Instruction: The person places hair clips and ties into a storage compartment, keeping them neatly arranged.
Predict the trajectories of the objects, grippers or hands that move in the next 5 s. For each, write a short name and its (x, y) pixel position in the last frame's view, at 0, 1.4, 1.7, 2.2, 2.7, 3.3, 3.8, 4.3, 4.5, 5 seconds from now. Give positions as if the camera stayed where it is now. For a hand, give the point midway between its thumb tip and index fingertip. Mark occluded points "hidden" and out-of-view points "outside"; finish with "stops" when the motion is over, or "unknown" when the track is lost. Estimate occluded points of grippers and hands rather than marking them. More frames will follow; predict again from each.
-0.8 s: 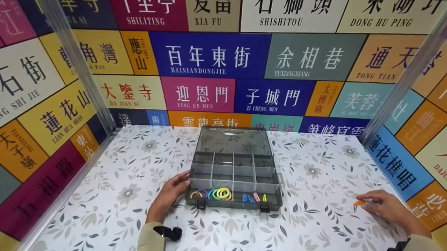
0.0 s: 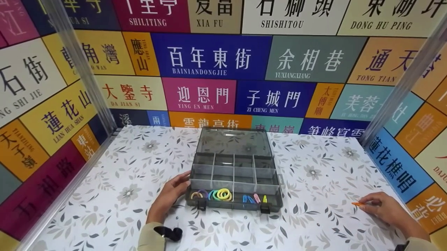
orange hair clip: (358, 204) (344, 189) (336, 183) (320, 179) (303, 182) (286, 186) (277, 190) (274, 191) stops
right hand: (362, 202) (350, 187) (341, 182) (325, 177) (308, 180) (292, 186) (283, 190) (279, 192) stops

